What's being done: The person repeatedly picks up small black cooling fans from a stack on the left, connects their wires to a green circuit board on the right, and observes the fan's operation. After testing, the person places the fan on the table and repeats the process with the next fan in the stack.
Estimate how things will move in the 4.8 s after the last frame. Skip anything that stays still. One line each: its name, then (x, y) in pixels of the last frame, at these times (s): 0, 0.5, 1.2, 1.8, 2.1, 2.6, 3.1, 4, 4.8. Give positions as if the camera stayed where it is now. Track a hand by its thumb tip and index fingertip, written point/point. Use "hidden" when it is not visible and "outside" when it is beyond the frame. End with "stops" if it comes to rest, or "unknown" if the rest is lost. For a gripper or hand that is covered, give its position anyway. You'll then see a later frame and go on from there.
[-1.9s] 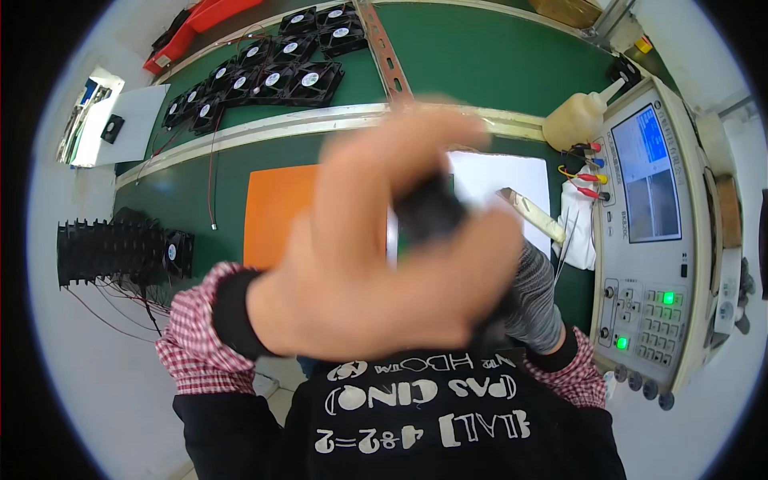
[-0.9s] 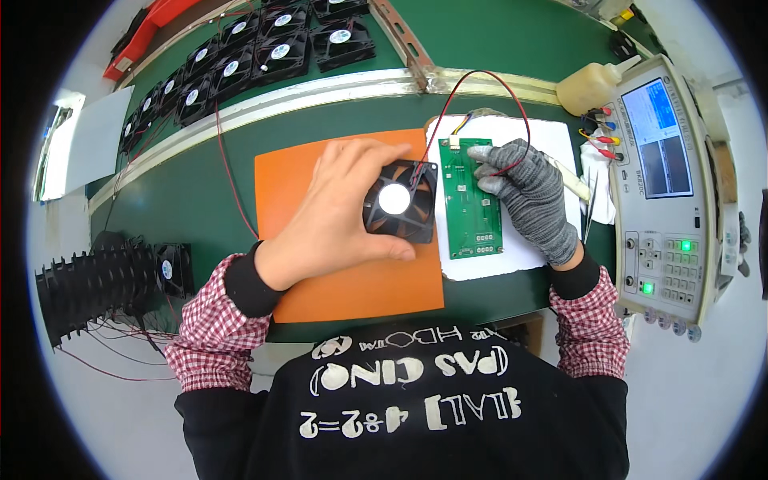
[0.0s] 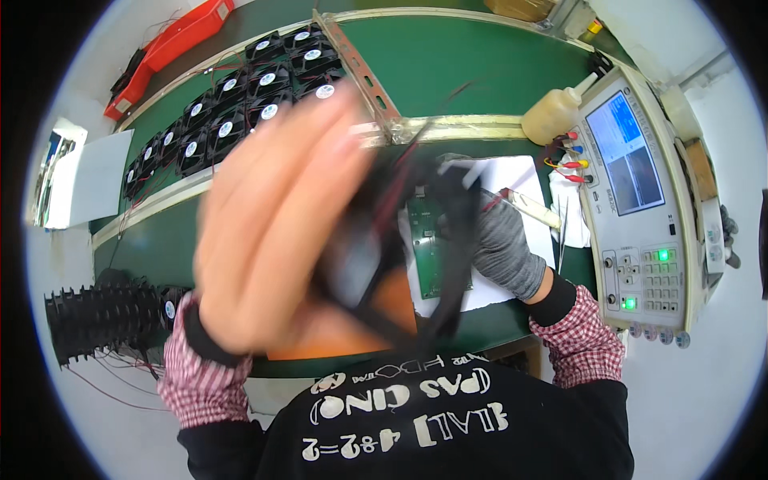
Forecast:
black cooling fan: (396, 246) (456, 32) stops
black cooling fan: (324, 91) (387, 199) (339, 251) (338, 266) (215, 368) (403, 28) stops
black cooling fan: (270, 113) (270, 113) (270, 113) (270, 113) (270, 113) (309, 109) hidden (175, 311) (168, 318)
black cooling fan: (228, 130) (228, 130) (228, 130) (228, 130) (228, 130) (228, 130) (228, 130) (228, 130) (276, 160)
left hand: (401, 277)/(363, 120) (355, 255)/(359, 248) (341, 296)/(327, 245) (352, 276)/(344, 229) (320, 391)/(292, 308) (310, 136)/(294, 88) unknown
right hand: (448, 229)/(449, 221) (443, 253)/(439, 212) (448, 229)/(447, 216) (442, 237)/(442, 222) (441, 238)/(443, 225) (456, 216)/(464, 192) (458, 215)/(456, 208) (453, 227)/(451, 219) (465, 237)/(464, 209)

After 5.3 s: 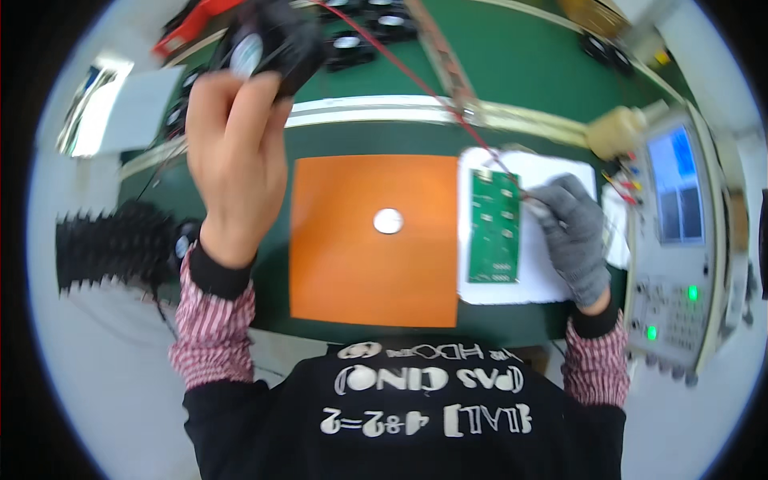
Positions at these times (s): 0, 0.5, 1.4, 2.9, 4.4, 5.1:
black cooling fan: (266, 48) (426, 217) (386, 337) (633, 59) stops
black cooling fan: hidden hidden (413, 28) (413, 28) (407, 37) (325, 142)
left hand: (279, 104)/(280, 85) (415, 266)/(432, 173) (366, 349)/(389, 251) (358, 180)/(388, 145) (405, 50)/(402, 41) (302, 199)/(309, 188)
right hand: (536, 202)/(532, 194) (516, 218)/(515, 211) (509, 226)/(507, 218) (508, 225)/(508, 215) (529, 215)/(541, 192) (526, 217)/(527, 201)

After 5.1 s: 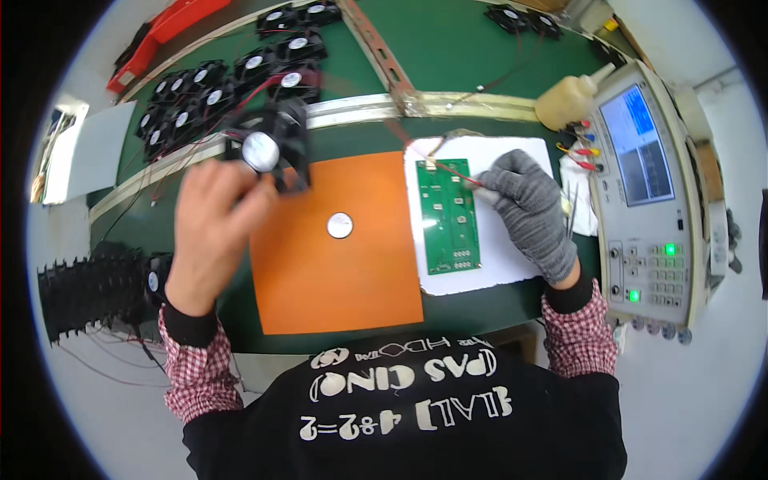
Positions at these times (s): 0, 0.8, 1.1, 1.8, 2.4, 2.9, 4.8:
black cooling fan: (269, 149) (375, 235) (292, 367) (561, 35) stops
black cooling fan: (294, 84) (294, 84) (294, 84) (330, 79) (247, 146) (362, 225) (530, 26)
black cooling fan: (300, 47) (300, 47) (300, 47) (300, 47) (300, 47) (300, 47) (191, 139)
left hand: (257, 206)/(261, 195) (384, 273)/(384, 181) (382, 406)/(362, 301) (331, 89)/(325, 86) (231, 201)/(231, 184) (369, 271)/(354, 179) (251, 159)/(218, 93)
right hand: (479, 195)/(477, 180) (467, 207)/(452, 207) (459, 212)/(452, 204) (483, 188)/(498, 152) (504, 190)/(490, 179) (454, 219)/(457, 206) (487, 195)/(478, 184)

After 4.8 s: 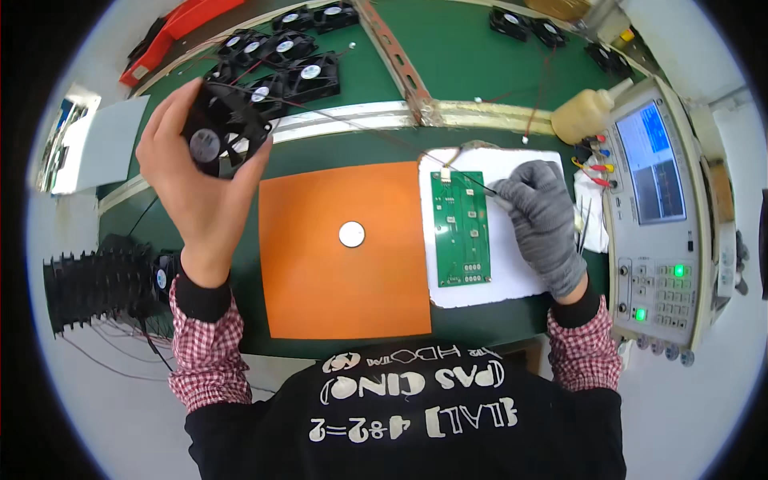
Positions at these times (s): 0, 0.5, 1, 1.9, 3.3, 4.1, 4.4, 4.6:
black cooling fan: (223, 130) (382, 244) (304, 375) (469, 35) (469, 35) hidden hidden hidden
black cooling fan: (312, 77) (312, 77) (312, 77) (357, 75) (374, 281) (390, 286) stops
utility knife with pale handle: (566, 215) (566, 215) (566, 215) (566, 215) (548, 199) (426, 275) (431, 281) (442, 291)
round white label sticker: (311, 72) (311, 72) (311, 72) (353, 73) (373, 274) (394, 283) (395, 282) (412, 293)
left hand: (279, 153)/(252, 89) (392, 307)/(395, 199) (337, 366)/(340, 305) (363, 95)/(344, 47) (365, 328)/(361, 236) (381, 317)/(368, 250) stops
right hand: (502, 204)/(494, 192) (472, 224)/(472, 211) (466, 226)/(469, 214) (479, 210)/(491, 180) (550, 205)/(550, 188) (424, 291)/(430, 269) (401, 292)/(424, 272) (410, 301)/(445, 282)

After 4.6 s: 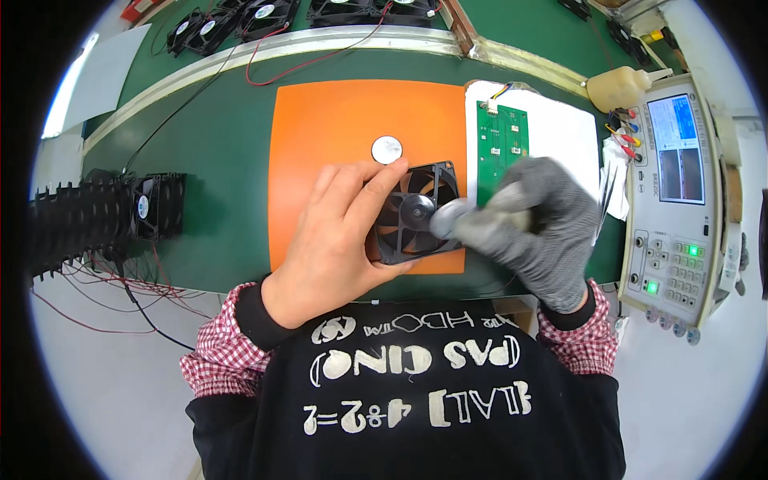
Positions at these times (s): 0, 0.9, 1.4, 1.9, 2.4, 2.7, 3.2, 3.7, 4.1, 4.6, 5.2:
black cooling fan: (416, 212) (415, 213) (415, 213) (417, 212) (417, 211) (415, 211) (452, 185) (408, 141) (413, 163) (406, 148) (609, 114)
utility knife with pale handle: (504, 214) (464, 264) (476, 243) (456, 209) (453, 208) (516, 194) (600, 176) stops
round white label sticker: (449, 220) (412, 277) (423, 248) (418, 215) (418, 211) (416, 213) (448, 183) (424, 169) (409, 160) (401, 160) (519, 43)
left hand: (399, 255)/(412, 163) (399, 210)/(401, 185) (410, 209)/(402, 147) (401, 262)/(412, 164) (409, 279)/(408, 208) (400, 267)/(406, 217) (425, 217)/(465, 110) (406, 187)/(425, 94) (403, 220)/(439, 117) (413, 207)/(424, 104) (532, 61)/(617, 1)
right hand: (461, 223)/(498, 207) (428, 285)/(450, 259) (448, 259)/(455, 230) (448, 228)/(451, 201) (449, 227)/(451, 200) (470, 223)/(465, 192) (510, 223)/(526, 176) (525, 149)/(522, 141) (507, 157)/(517, 148) (511, 159)/(519, 153) (512, 157)/(516, 147)

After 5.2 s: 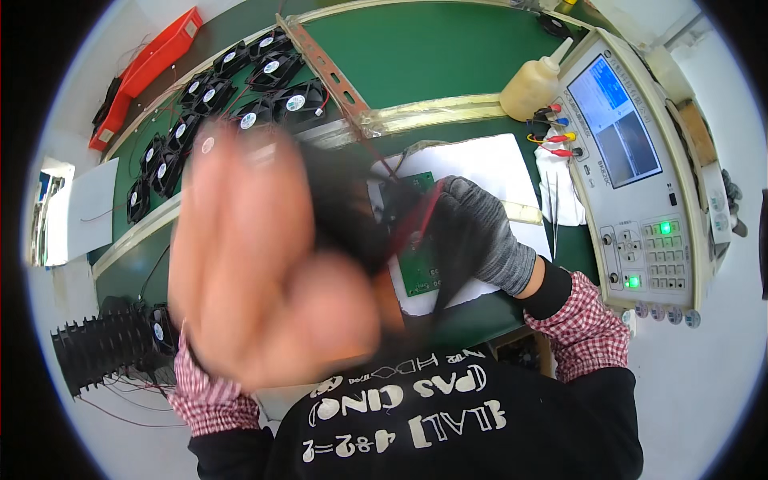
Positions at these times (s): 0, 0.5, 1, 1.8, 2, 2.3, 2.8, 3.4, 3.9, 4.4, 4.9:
black cooling fan: (378, 234) (405, 40) stops
black cooling fan: (298, 104) (389, 163) (252, 243) (341, 263) (340, 264) (311, 275) (422, 275) (440, 56) stops
black cooling fan: (250, 118) (250, 118) (250, 118) (250, 118) (250, 118) (250, 118) (250, 118) (254, 177) (262, 228) (330, 258) (195, 385)
round white label sticker: (348, 150) (405, 34) stops
left hand: (321, 202)/(279, 154) (386, 230)/(385, 227) (241, 228)/(233, 205) (354, 307)/(338, 219) (353, 307)/(338, 218) (331, 305)/(285, 243) (340, 241)/(325, 174) (403, 319)/(447, 298) (266, 249)/(286, 218) (353, 282)/(317, 203) (198, 371)/(289, 357)
right hand: (435, 218)/(435, 207) (421, 287)/(410, 225) (440, 245)/(438, 231) (433, 222)/(437, 213) (435, 223)/(437, 212) (433, 228)/(436, 213) (432, 222)/(438, 209) (427, 254)/(410, 201) (442, 213)/(438, 201) (436, 224)/(432, 210) (428, 226)/(437, 217)

